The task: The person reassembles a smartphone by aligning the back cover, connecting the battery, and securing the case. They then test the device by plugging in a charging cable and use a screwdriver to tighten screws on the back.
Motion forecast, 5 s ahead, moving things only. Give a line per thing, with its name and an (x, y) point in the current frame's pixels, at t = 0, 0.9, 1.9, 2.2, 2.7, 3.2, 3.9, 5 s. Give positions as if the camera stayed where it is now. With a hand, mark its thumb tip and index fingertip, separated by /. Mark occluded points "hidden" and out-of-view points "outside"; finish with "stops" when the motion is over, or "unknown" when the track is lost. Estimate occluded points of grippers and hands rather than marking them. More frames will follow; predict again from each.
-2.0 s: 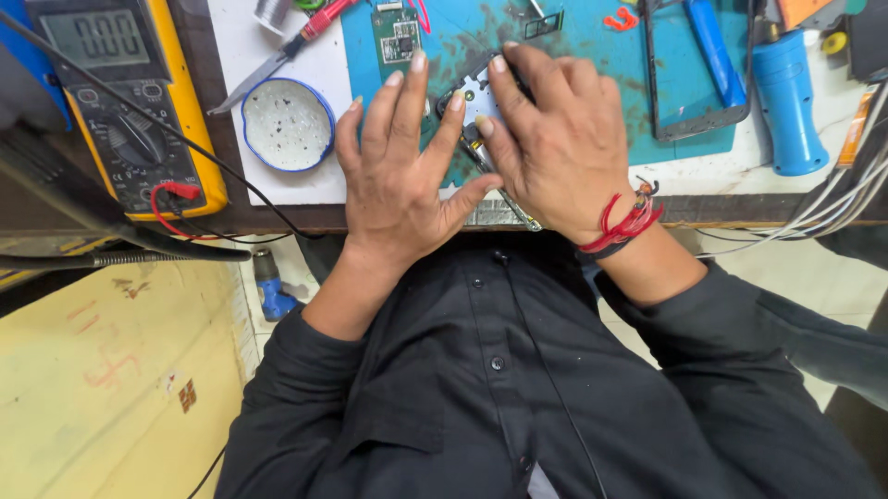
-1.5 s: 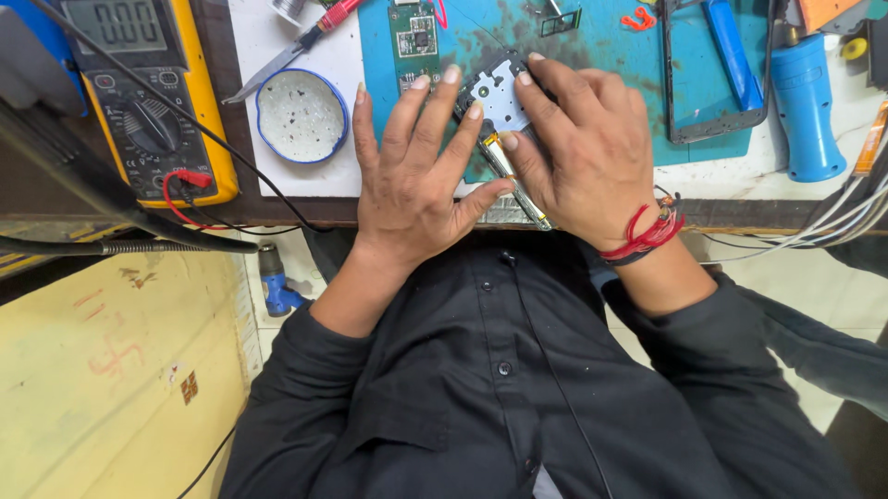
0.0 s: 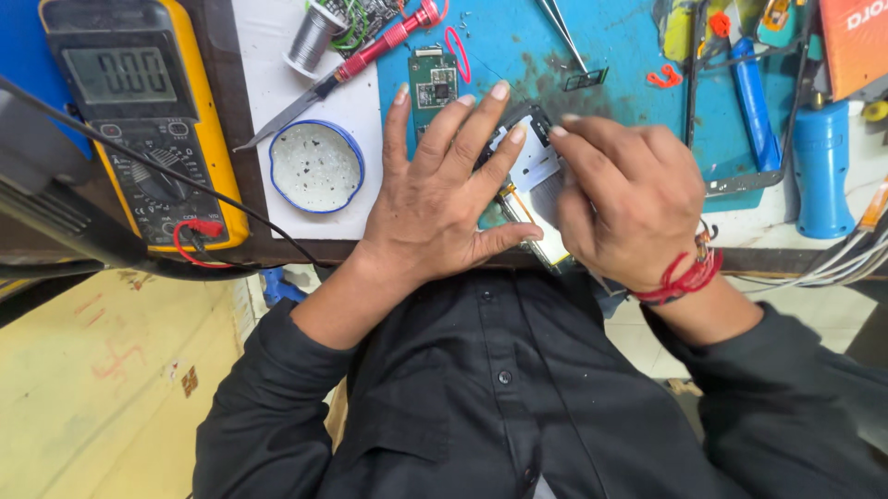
dark phone back cover frame: (742, 90) (742, 90) (742, 90) (742, 90) (742, 90) (742, 90) (728, 143) (542, 183)
left hand: (544, 230)/(517, 127) (533, 234)/(498, 134) (529, 239)/(521, 122) (534, 254)/(528, 116) (510, 272)/(533, 108) (548, 260)/(529, 105) (496, 250)/(453, 175) (476, 227)/(455, 193)
right hand: (572, 174)/(556, 132) (553, 188)/(543, 134) (550, 191)/(545, 140) (565, 179)/(557, 142) (526, 212)/(529, 153) (585, 181)/(611, 144) (660, 204)/(736, 163) (541, 243)/(590, 191)

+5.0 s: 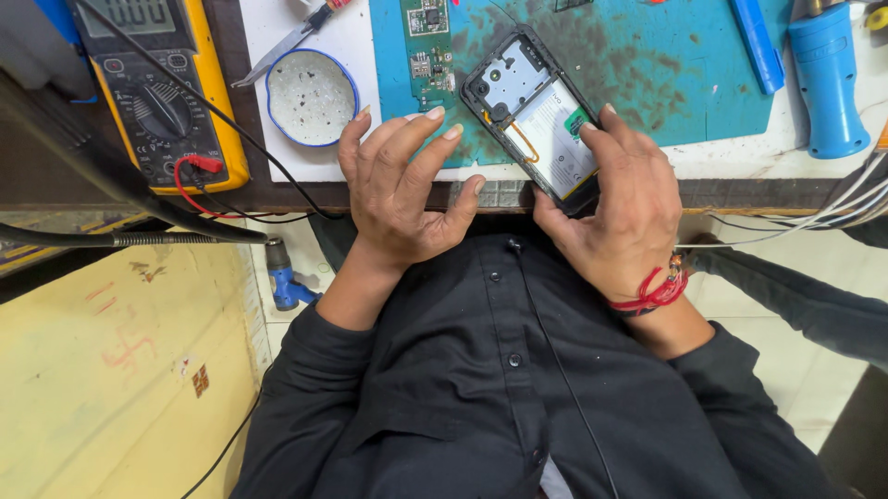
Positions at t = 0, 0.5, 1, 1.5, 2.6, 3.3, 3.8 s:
black smartphone: (541, 122) (558, 129) (554, 137) (544, 147) (546, 130) (573, 153) (578, 166)
dark phone back cover frame: (541, 122) (563, 124) (560, 129) (557, 126) (549, 127) (573, 145) (576, 149)
left hand: (476, 175)/(453, 132) (546, 198)/(498, 82) (556, 190)/(531, 82) (553, 197)/(526, 81) (552, 174)/(510, 75) (528, 155)/(548, 136) (532, 167)/(552, 143)
right hand: (544, 192)/(590, 124) (584, 209)/(610, 141) (575, 239)/(594, 165) (567, 246)/(579, 167) (570, 182)/(587, 146) (591, 166)/(602, 141) (574, 181)/(596, 142)

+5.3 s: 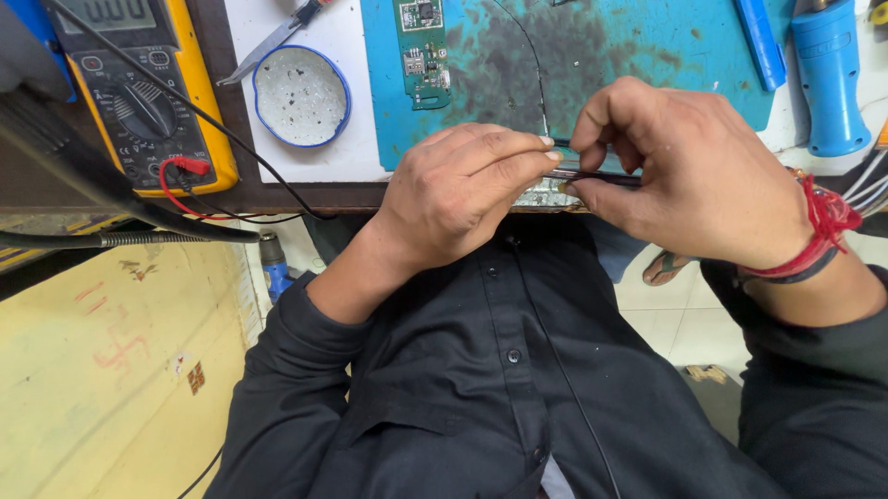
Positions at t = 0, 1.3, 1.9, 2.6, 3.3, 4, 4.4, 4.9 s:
black smartphone: (569, 173) (566, 169) (562, 171) (564, 162) (570, 115) (512, 88) (397, 48) (522, 151)
dark phone back cover frame: (566, 144) (571, 141) (570, 139) (571, 138) (570, 112) (512, 88) (397, 48) (523, 146)
white charging cable: hidden hidden hidden hidden hidden (607, 201) (602, 201) (822, 248)
left hand: (530, 177)/(550, 155) (528, 175)/(548, 159) (528, 178)/(540, 154) (529, 172)/(543, 153) (538, 153)/(540, 109) (464, 115)/(468, 95) (365, 88)/(375, 60) (483, 166)/(481, 136)
right hand: (581, 191)/(595, 140) (595, 162)/(586, 142) (592, 165)/(591, 160) (620, 159)/(623, 141) (643, 153)/(666, 124) (611, 202)/(621, 202) (620, 206)/(638, 196) (588, 182)/(612, 165)

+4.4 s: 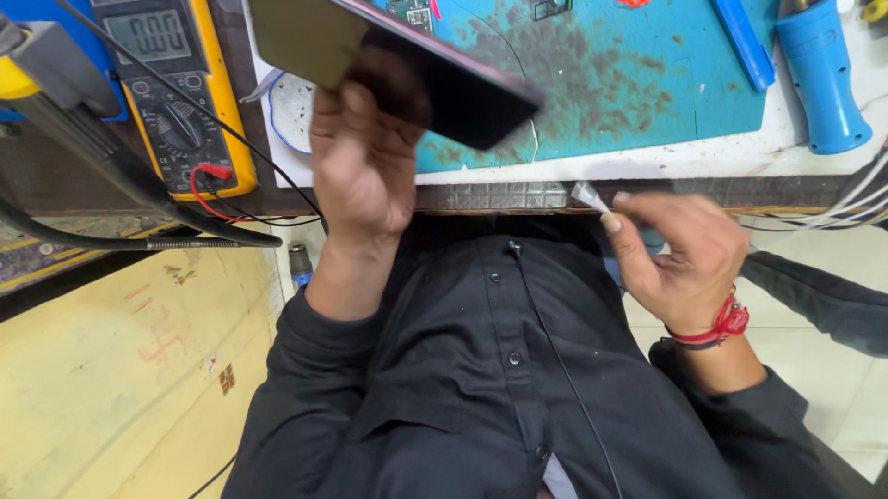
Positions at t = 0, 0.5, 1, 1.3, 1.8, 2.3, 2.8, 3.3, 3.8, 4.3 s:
black smartphone: (395, 62) (513, 153) (573, 186) (582, 206) (604, 200) (588, 176) (558, 158) (553, 147) (539, 145) (561, 160)
dark phone back cover frame: (395, 62) (513, 149) (573, 182) (582, 204) (604, 197) (588, 174) (558, 157) (553, 144) (539, 144) (561, 158)
white charging cable: (597, 202) (799, 238) stops
left hand: (367, 99)/(376, 74) (480, 170)/(478, 142) (526, 195)/(550, 151) (566, 205)/(584, 180) (581, 193)/(604, 172) (547, 174)/(571, 150) (524, 163)/(541, 136) (512, 152)/(530, 130) (504, 150)/(524, 126) (520, 161)/(536, 126)
right hand: (615, 207)/(633, 197) (573, 181)/(591, 162) (599, 202)/(625, 165) (599, 205)/(618, 182) (613, 201)/(641, 172) (667, 195)/(683, 158) (621, 159)/(638, 150) (594, 140)/(593, 132) (571, 143)/(558, 130) (589, 156)/(599, 135)

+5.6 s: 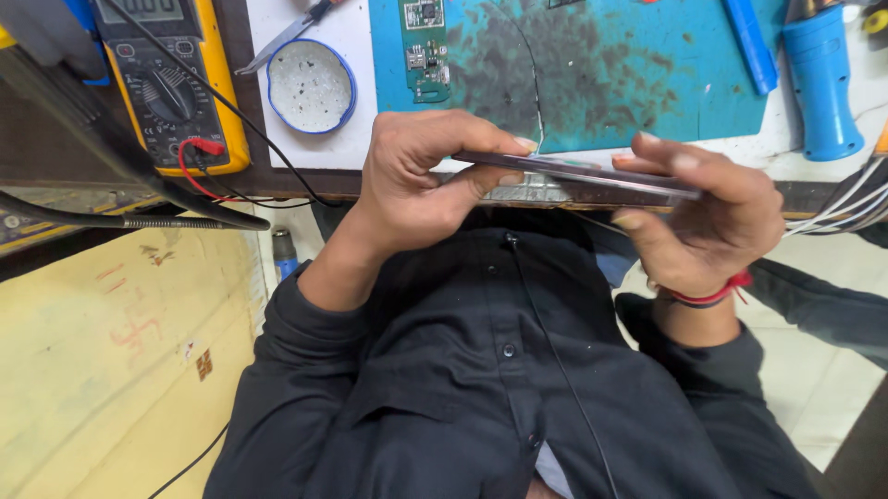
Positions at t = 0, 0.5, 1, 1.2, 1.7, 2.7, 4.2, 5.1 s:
black smartphone: (572, 176) (551, 168) (545, 180) (518, 180) (514, 208) (516, 219) (485, 208) (481, 211)
dark phone back cover frame: (572, 172) (554, 161) (547, 173) hidden hidden hidden hidden hidden
left hand: (512, 168)/(522, 143) (517, 164)/(518, 135) (523, 175)/(523, 128) (534, 159)/(529, 117) (535, 194)/(530, 162) (533, 205)/(528, 173) (361, 143)/(525, 205) (363, 153)/(521, 208)
right hand: (629, 205)/(671, 169) (598, 190)/(621, 165) (568, 188)/(590, 166) (569, 192)/(570, 178) (560, 205)/(563, 212) (562, 227)/(562, 221) (530, 245)/(537, 236) (526, 244)/(529, 237)

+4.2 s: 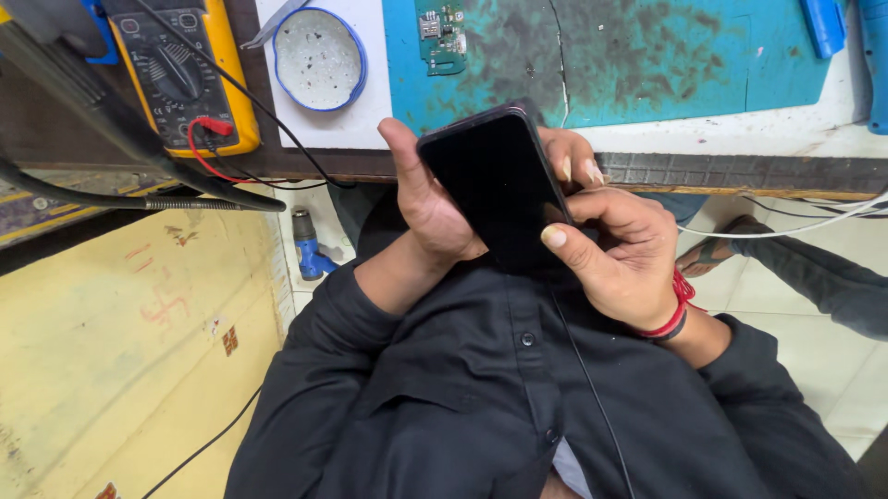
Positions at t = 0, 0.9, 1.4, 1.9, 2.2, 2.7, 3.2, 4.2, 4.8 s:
black smartphone: (502, 190) (498, 194) (500, 189) (487, 175) (402, 133) (380, 123) (364, 128) (444, 158) (548, 217)
left hand: (372, 121)/(545, 187) (374, 132)/(541, 190) (376, 137)/(549, 138) (358, 123)/(533, 117) (265, 116)/(419, 86) (234, 119)/(389, 87) (222, 130)/(375, 96) (324, 102)/(483, 106) (562, 257)/(550, 221)
right hand: (550, 229)/(557, 220) (546, 228)/(549, 220) (554, 225)/(562, 222) (558, 214)/(555, 203) (617, 193)/(604, 179) (582, 206)/(587, 187) (597, 231)/(599, 212) outside (587, 186)/(595, 167)

